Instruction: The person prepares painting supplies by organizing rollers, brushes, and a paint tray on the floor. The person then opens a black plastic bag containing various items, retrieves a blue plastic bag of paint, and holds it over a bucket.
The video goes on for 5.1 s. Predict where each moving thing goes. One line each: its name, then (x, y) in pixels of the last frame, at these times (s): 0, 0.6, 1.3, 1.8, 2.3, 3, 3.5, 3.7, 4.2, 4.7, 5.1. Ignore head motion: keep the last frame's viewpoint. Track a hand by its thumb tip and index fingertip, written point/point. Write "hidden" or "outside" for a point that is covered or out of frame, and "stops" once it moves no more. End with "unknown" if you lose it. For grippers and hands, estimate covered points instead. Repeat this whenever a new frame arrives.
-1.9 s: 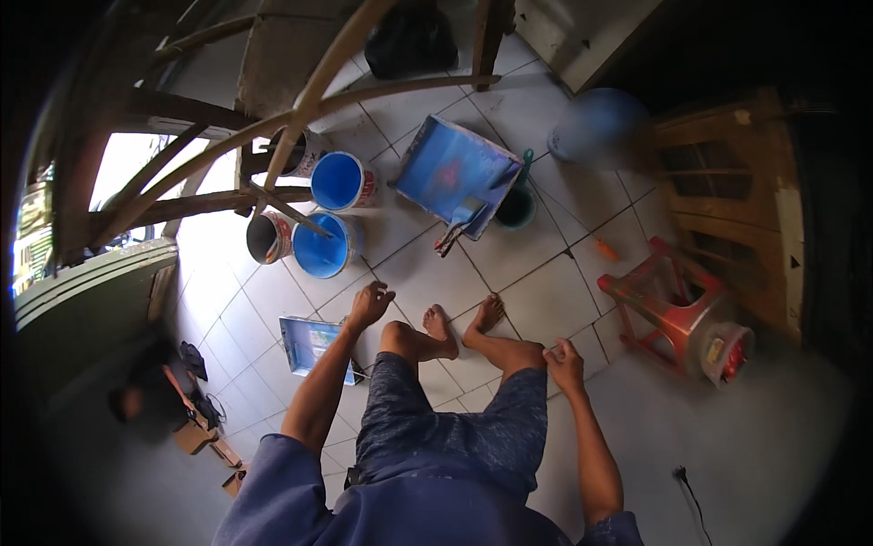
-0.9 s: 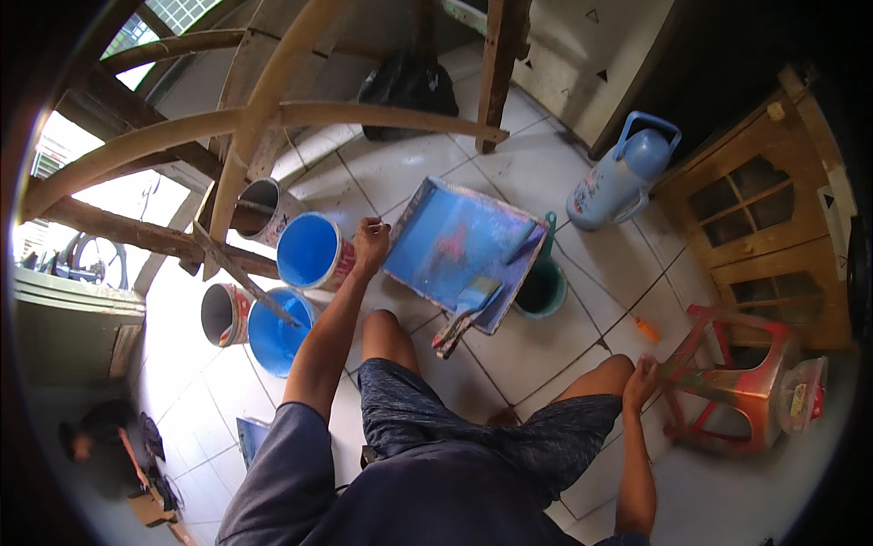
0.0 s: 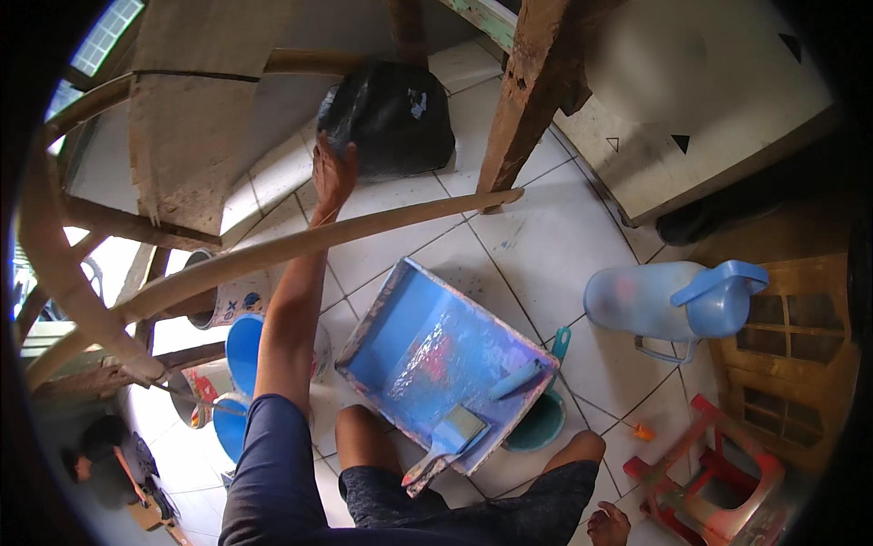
black plastic bag: (387, 120) (389, 121) (380, 137) (373, 150) (359, 153) (368, 149) (387, 142) stops
sandpaper sheet: hidden (349, 135) (349, 135) (349, 135) (353, 157) (377, 130) (595, 349) (618, 464) (591, 513) (601, 520) (588, 527)
left hand: (351, 145)/(323, 129) (350, 142)/(350, 139) (347, 197)/(349, 196) (367, 216)/(365, 217) (367, 229)/(369, 224) (363, 215)/(363, 215) (369, 256)/(355, 232) (346, 417)/(338, 403) (544, 538)/(556, 524) (540, 541)/(550, 525) (482, 533)/(481, 518)
right hand: (616, 508)/(600, 501) (610, 518)/(601, 512) (569, 495)/(566, 480) (475, 399)/(479, 381) (370, 155)/(376, 141) (428, 151)/(427, 146) (595, 376)/(606, 371) (615, 479)/(622, 473) (583, 520)/(583, 514) (588, 527)/(592, 518) (585, 522)/(591, 520)

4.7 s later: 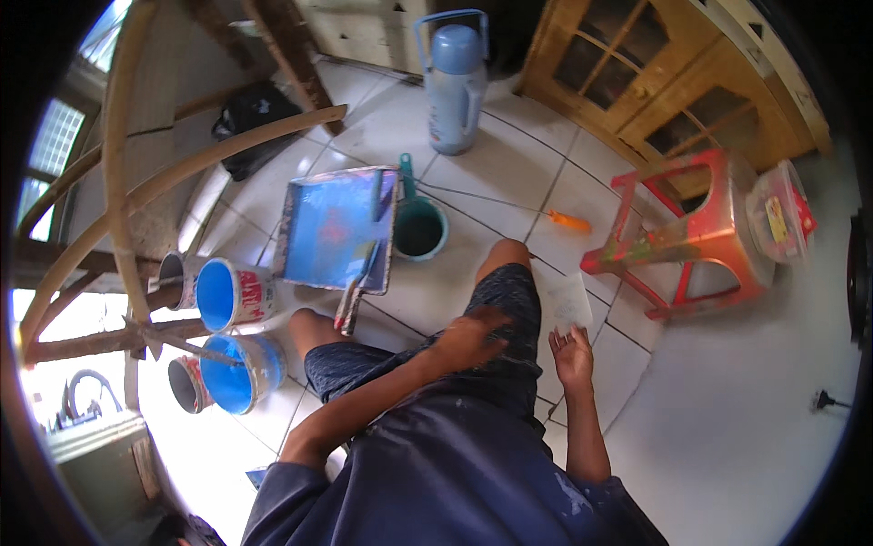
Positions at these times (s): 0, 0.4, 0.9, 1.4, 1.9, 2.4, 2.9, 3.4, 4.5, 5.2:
sandpaper sheet: (569, 303) (508, 270) (429, 288) (445, 300) (565, 250) (576, 252) (579, 276) (564, 290) (549, 275) (549, 275)
long paint roller with orange handle: (464, 194) (464, 194) (464, 194) (464, 194) (464, 194) (464, 194) (464, 194) (464, 194) (462, 205) (443, 202)
left hand: (504, 344)/(507, 324) (416, 338)/(421, 337) (408, 297)/(414, 295) (416, 316)/(422, 305) (308, 305)/(322, 310) (322, 278)/(340, 280) (317, 277)/(332, 266) (312, 282)/(319, 274) (314, 288)/(314, 277) (307, 277)/(308, 264)
right hand: (573, 329)/(573, 320) (528, 291)/(532, 286) (473, 308)/(471, 284) (473, 309)/(472, 294) (587, 266)/(588, 261) (594, 267)/(597, 263) (592, 288)/(590, 282) (578, 281)/(597, 274) (566, 239)/(568, 234) (573, 273)/(572, 265)

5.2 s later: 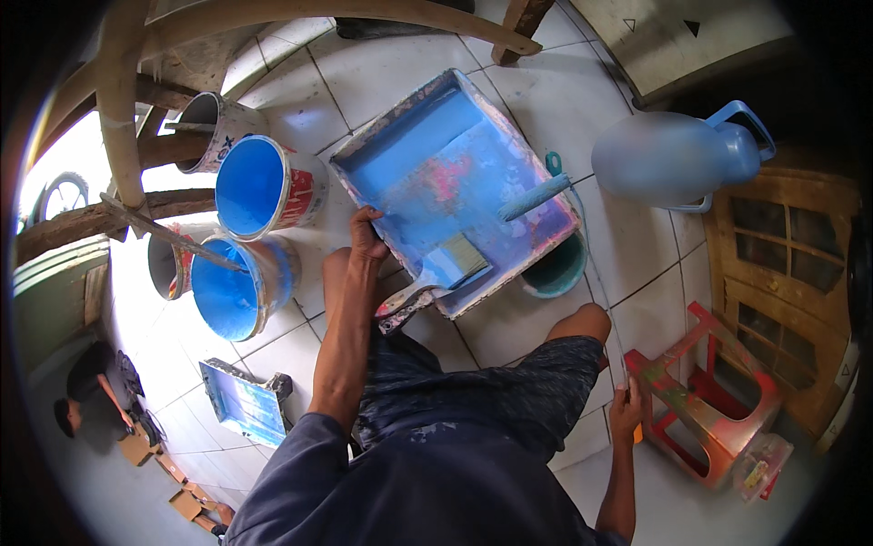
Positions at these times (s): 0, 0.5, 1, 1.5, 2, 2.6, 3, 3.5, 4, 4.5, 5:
large blue paint tray: (454, 191) (439, 190) (427, 192) (425, 194) (427, 194) (430, 191) (429, 184) (430, 160) stops
long paint roller with orange handle: (592, 266) (513, 258) (473, 253) (485, 272) (501, 275) (503, 266) (509, 254) (519, 220) (525, 209) (527, 199) (537, 192)
left hand: (376, 214)/(384, 196) (379, 215)/(379, 207) (374, 216)/(375, 210) (374, 215)/(375, 210) (374, 216)/(378, 209) (375, 214)/(378, 206) (374, 206)/(381, 195) (370, 181)/(375, 174) (370, 182)/(377, 169) stops
right hand: (625, 386)/(628, 376) (587, 372)/(590, 346) (565, 335)/(560, 304) (589, 362)/(588, 337) (596, 369)/(595, 344) (589, 362)/(590, 341) (590, 348)/(595, 334) (591, 309)/(593, 305) (594, 301)/(597, 292) (603, 289)/(605, 282) (619, 274)/(621, 269)

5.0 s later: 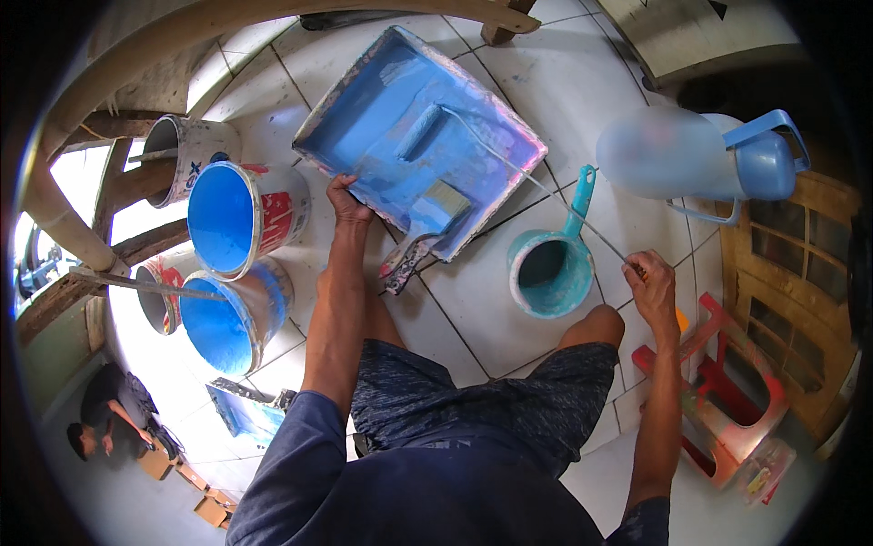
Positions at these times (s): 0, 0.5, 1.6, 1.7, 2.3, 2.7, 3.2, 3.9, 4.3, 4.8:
long paint roller with orange handle: (546, 191) (564, 163) (575, 177) (580, 179) (600, 191) (595, 196) (594, 199) (602, 199) (602, 192) (591, 180)
paint-stained blue paintbrushes: (428, 225) (428, 225) (428, 225) (428, 225) (428, 225) (432, 228) (443, 238) (494, 291) stops
left hand: (351, 177)/(360, 158) (346, 179)/(352, 160) (333, 219)/(342, 219) (341, 231)/(351, 231) (461, 230)/(468, 237) (452, 251)/(435, 238) (436, 267)/(406, 252) (477, 213)/(485, 218) (469, 214)/(475, 214) (450, 226)/(455, 227)
right hand: (630, 266)/(632, 261) (642, 215)/(645, 209) (647, 231)/(650, 224) (648, 232)/(650, 225) (646, 223)/(648, 215) (644, 230)/(645, 219) (640, 231)/(642, 221) (646, 230)/(646, 220) (646, 224)/(646, 217) (634, 205)/(637, 198)

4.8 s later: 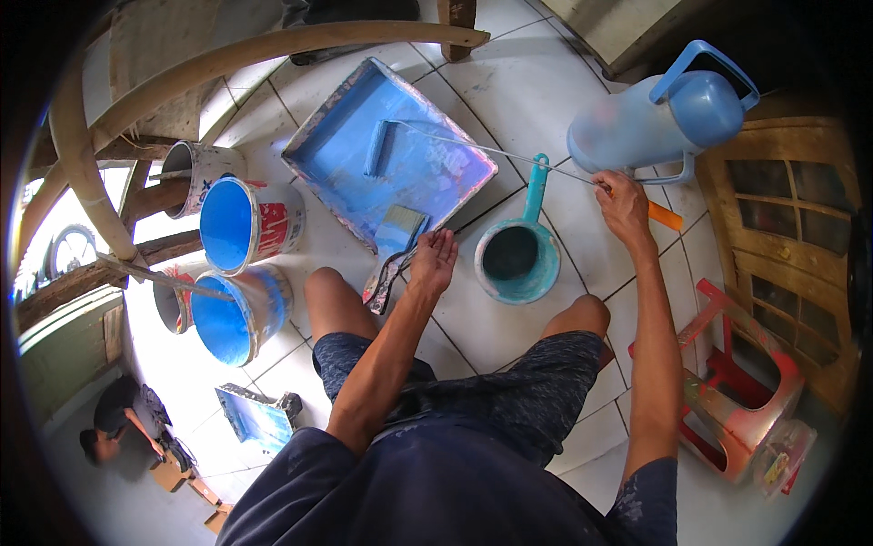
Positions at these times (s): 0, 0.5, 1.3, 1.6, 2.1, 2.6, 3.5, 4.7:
long paint roller with orange handle: (521, 158) (500, 146) (516, 178) (514, 174) (508, 170) stops
teal water dipper: (518, 258) (518, 258) (518, 258) (518, 258) (518, 258) (518, 258) (512, 285) (517, 290)
left hand: (429, 232)/(435, 232) (425, 235)/(430, 236) (429, 230)/(436, 230) (434, 216)/(443, 215) (439, 200)/(445, 198) (439, 202)/(445, 199) (442, 202)/(447, 199) (439, 207)/(446, 206)
right hand: (596, 188)/(598, 182) (570, 169)/(570, 165) (604, 222)/(608, 217) (591, 218)/(595, 218) (569, 215)/(579, 210) (547, 197)/(539, 156) (552, 175)/(550, 179) (547, 180)/(564, 201)

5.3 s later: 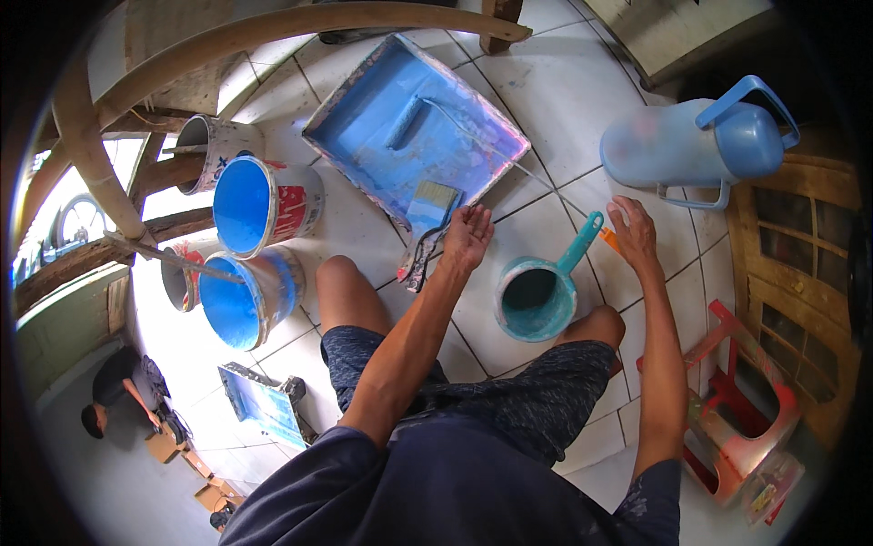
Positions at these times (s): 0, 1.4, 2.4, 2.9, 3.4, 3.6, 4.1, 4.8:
teal water dipper: (537, 296) (537, 296) (537, 296) (537, 296) (537, 296) (537, 296) (540, 298) (571, 99)
blue paint bucket with stirring stick: (248, 298) (243, 293) (256, 310) (234, 338) stops
left hand: (463, 207)/(470, 208) (252, 333)/(259, 328) (232, 344)/(233, 350) (207, 373)/(204, 374) (355, 245)/(361, 236) (380, 208)/(385, 210) (375, 207)/(377, 201) (381, 208)/(383, 198)
right hand: (612, 206)/(617, 200) (632, 349)/(628, 347) (626, 369)/(619, 368) (614, 376)/(610, 375) (630, 348)/(638, 345) (628, 320)/(638, 316) (562, 313)/(569, 300) (594, 130)/(590, 131)

